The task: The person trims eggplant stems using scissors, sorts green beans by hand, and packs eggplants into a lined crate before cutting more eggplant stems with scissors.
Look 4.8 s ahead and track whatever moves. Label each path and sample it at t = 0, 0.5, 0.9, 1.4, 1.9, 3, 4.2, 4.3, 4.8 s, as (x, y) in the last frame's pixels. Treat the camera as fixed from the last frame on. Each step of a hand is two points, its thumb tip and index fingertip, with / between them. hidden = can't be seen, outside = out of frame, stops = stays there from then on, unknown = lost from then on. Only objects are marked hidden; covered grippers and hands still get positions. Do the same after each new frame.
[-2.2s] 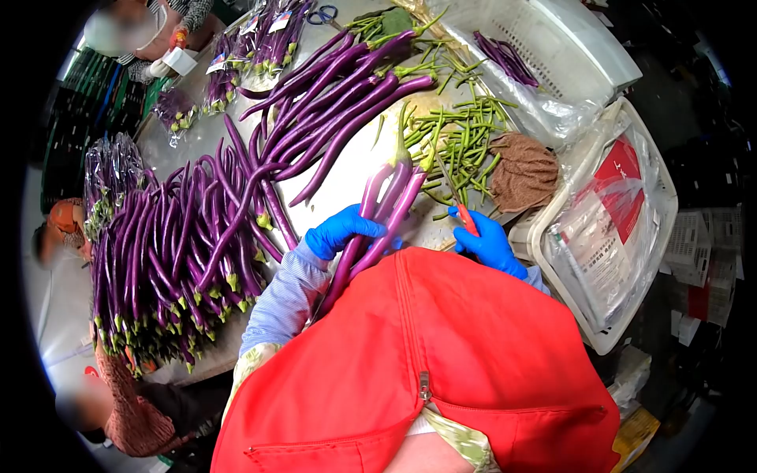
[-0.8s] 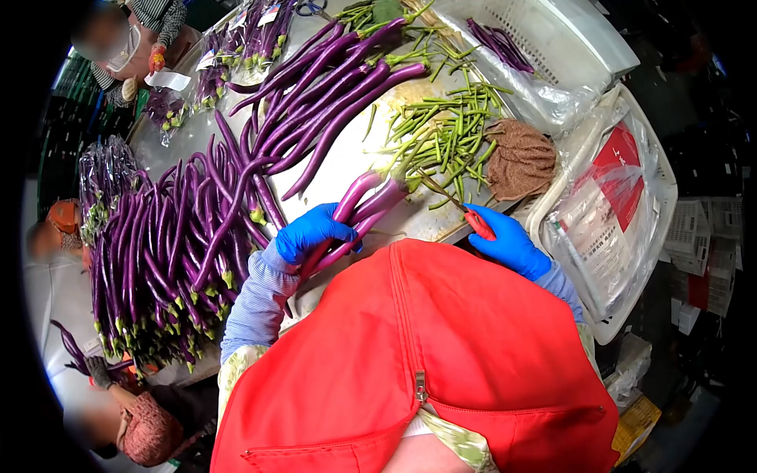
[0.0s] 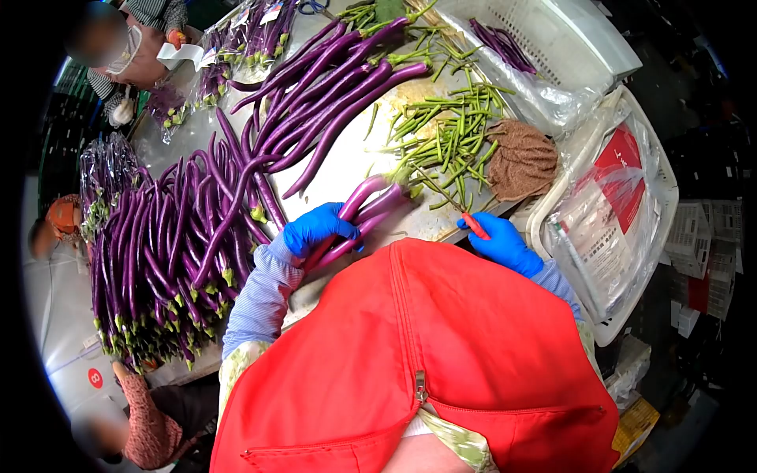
red-handled scissors: (461, 213) (446, 216) (448, 218) (443, 216) (465, 189) (438, 176) (441, 176) (437, 177) (442, 174)
bunch of long purple eggplants: (343, 225) (341, 227) (350, 229) (350, 233) (317, 235) (179, 222) hidden hidden hidden
curved purple eggplant: (228, 215) (228, 215) (228, 215) (228, 215) (228, 215) (228, 215) (188, 172) (199, 166) hidden
left hand: (360, 236)/(367, 227) (364, 222)/(360, 204) (365, 225)/(362, 198) (370, 227)/(368, 203) (344, 226)/(338, 195) (185, 227)/(191, 216) (195, 174)/(188, 164) (203, 166)/(196, 159) (253, 200)/(250, 188)
right hand: (470, 238)/(466, 218) (452, 243)/(447, 243) (452, 242)/(454, 248) (446, 237)/(449, 238) (453, 225)/(444, 210) (429, 209)/(421, 199) (432, 212)/(425, 212) (430, 213)/(423, 212) (433, 206)/(424, 205)

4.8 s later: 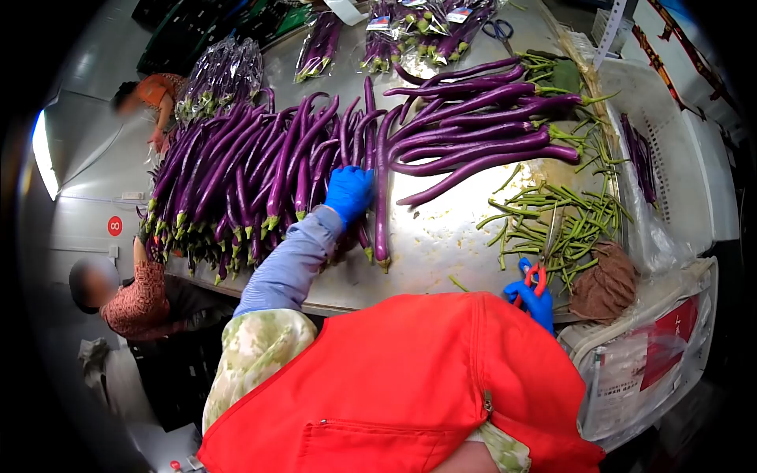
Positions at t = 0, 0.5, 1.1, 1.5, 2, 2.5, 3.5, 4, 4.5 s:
pair of long purple eggplants: (377, 166) (377, 166) (375, 179) (265, 152) (270, 160) hidden hidden hidden hidden
bunch of long purple eggplants: hidden hidden hidden hidden hidden (454, 83) (474, 93) (486, 98) (494, 123)
left hand: (368, 186)/(370, 174) (362, 222)/(356, 192) (380, 220)/(366, 181) (266, 207)/(249, 160) (297, 169)/(283, 133) (404, 158)/(408, 118) (489, 84)/(488, 90) (502, 110)/(508, 90) (514, 136)/(517, 120)
right hand: (519, 287)/(512, 281) (523, 291)/(517, 282) (508, 290)/(511, 269) (516, 285)/(513, 266) (521, 282)/(510, 273) (525, 278)/(515, 266) (530, 277)/(519, 264) (526, 278)/(515, 267) (531, 274)/(516, 265)

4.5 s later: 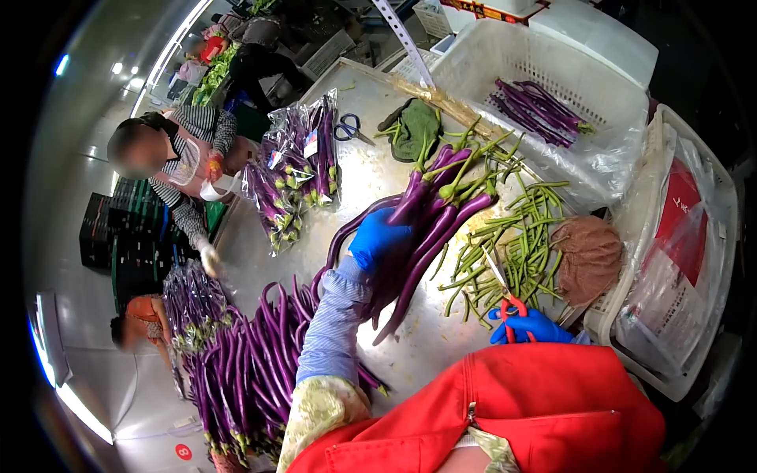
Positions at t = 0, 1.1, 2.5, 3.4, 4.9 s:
red-handled scissors: (509, 294) (545, 304) (522, 315) (520, 322) (520, 308)
bunch of long purple eggplants: (388, 234) (468, 346) (416, 356) (416, 361) (248, 397)
left hand: (410, 230)/(405, 210) (485, 337)/(484, 306) (439, 329)/(427, 295) (440, 337)/(445, 307) (271, 411)/(265, 394)
right hand: (508, 320)/(496, 317) (530, 335)/(517, 303) (520, 345)/(525, 312) (522, 353)/(514, 328) (519, 335)/(513, 315)

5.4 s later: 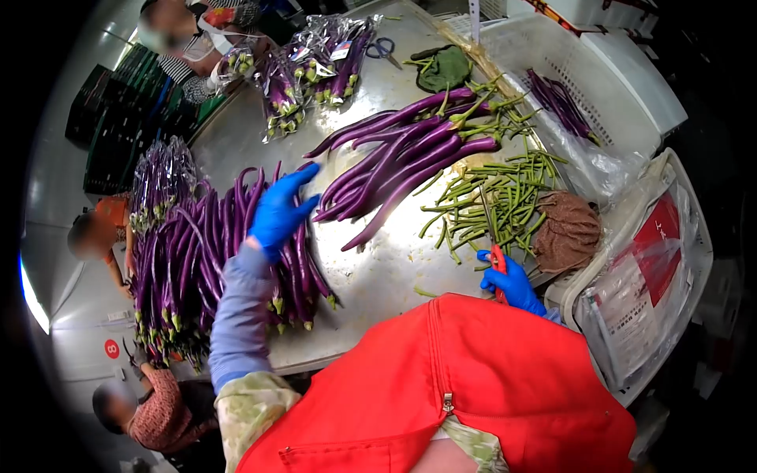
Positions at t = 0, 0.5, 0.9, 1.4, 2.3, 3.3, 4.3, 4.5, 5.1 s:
red-handled scissors: (494, 246) (503, 240) (498, 240) (511, 245) (507, 269) (495, 278) (525, 249) (512, 252) (488, 245)
pair of long purple eggplants: (384, 163) (408, 150) (410, 155) (415, 193) (396, 263) (389, 263) (348, 203) (271, 184) (214, 218)
left hand: (318, 199)/(316, 166) (426, 143)/(421, 131) (429, 154)/(427, 140) (445, 194)/(444, 181) (427, 268)/(431, 247) (420, 255)/(444, 232) (377, 200)/(372, 171) (287, 162)/(287, 147) (176, 228)/(174, 221)
right hand: (487, 272)/(482, 256) (494, 265)/(488, 250) (487, 267)/(483, 252) (498, 274)/(497, 249) (504, 296)/(498, 276) (498, 309)/(492, 288) (508, 277)/(503, 256) (495, 282)/(490, 262) (479, 277)/(477, 258)

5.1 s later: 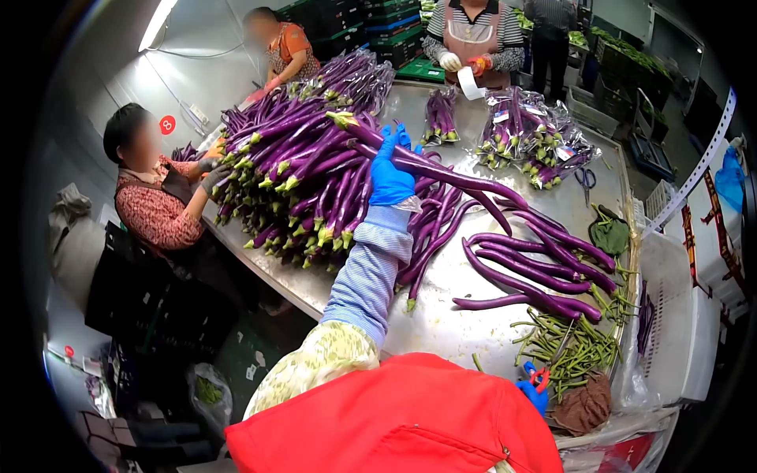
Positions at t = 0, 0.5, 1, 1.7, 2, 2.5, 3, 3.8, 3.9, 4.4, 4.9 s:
red-handled scissors: (545, 370) (544, 369) (546, 369) (545, 372) (546, 372) (546, 372) (542, 375) (544, 374) (545, 373) (557, 374) (535, 398)
pair of long purple eggplants: (414, 163) (381, 175) (419, 198) (443, 217) (443, 208) (448, 216) (456, 228) stops
pair of long purple eggplants: (562, 234) (562, 234) (562, 234) (562, 234) (562, 234) (562, 234) (567, 237) (526, 215) (527, 215) (546, 270) (480, 351)
left hand: (389, 135)/(384, 126) (357, 170)/(374, 168) (424, 189)/(451, 192) (450, 260)/(461, 236) (451, 248)/(448, 237) (453, 273)/(460, 254) (591, 255)/(601, 246) (550, 233)/(551, 226) (548, 234)/(549, 228) (583, 293)/(582, 284) (507, 365)/(517, 358)
right hand: (523, 385)/(528, 372) (519, 382)/(525, 369) (522, 384)/(528, 369) (523, 385)/(519, 378) (526, 385)/(517, 384) (526, 382)/(526, 371) (522, 382)/(534, 368) (527, 379)/(531, 366) (527, 379)/(532, 366) (538, 386)/(547, 367) (516, 413)/(525, 393)

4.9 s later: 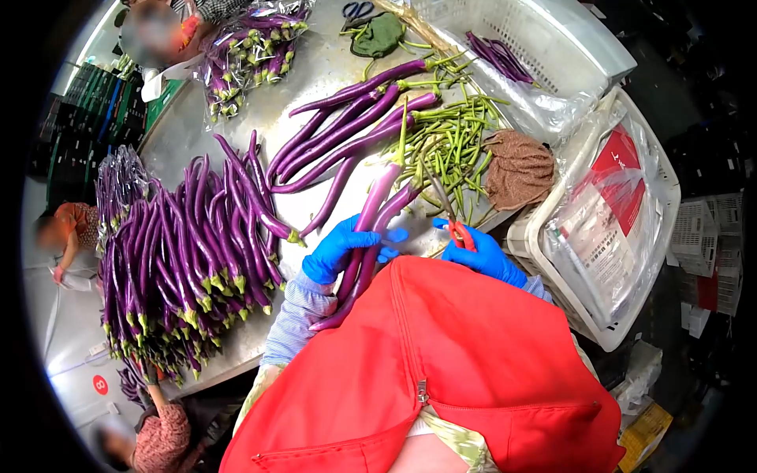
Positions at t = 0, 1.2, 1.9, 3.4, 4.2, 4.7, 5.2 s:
red-handled scissors: (453, 221) (458, 233) (462, 231) (457, 202) (462, 201) (465, 198) (466, 196)
pair of long purple eggplants: (364, 242) (322, 240) (321, 239) (179, 242) hidden hidden hidden
pair of long purple eggplants: (349, 101) (349, 101) (349, 101) (349, 101) (349, 101) (358, 93) (296, 135)
left hand: (377, 238)/(389, 216) (347, 230)/(356, 220) (344, 233)/(352, 225) (155, 260)/(159, 244) (302, 122)/(309, 113) (381, 84)/(377, 79) (311, 124)/(304, 121)
right hand: (451, 253)/(442, 227) (468, 261)/(463, 232) (466, 258)/(455, 237) (439, 221)/(434, 210) (453, 228)/(444, 217) (458, 221)/(447, 212) (457, 220)/(446, 214)

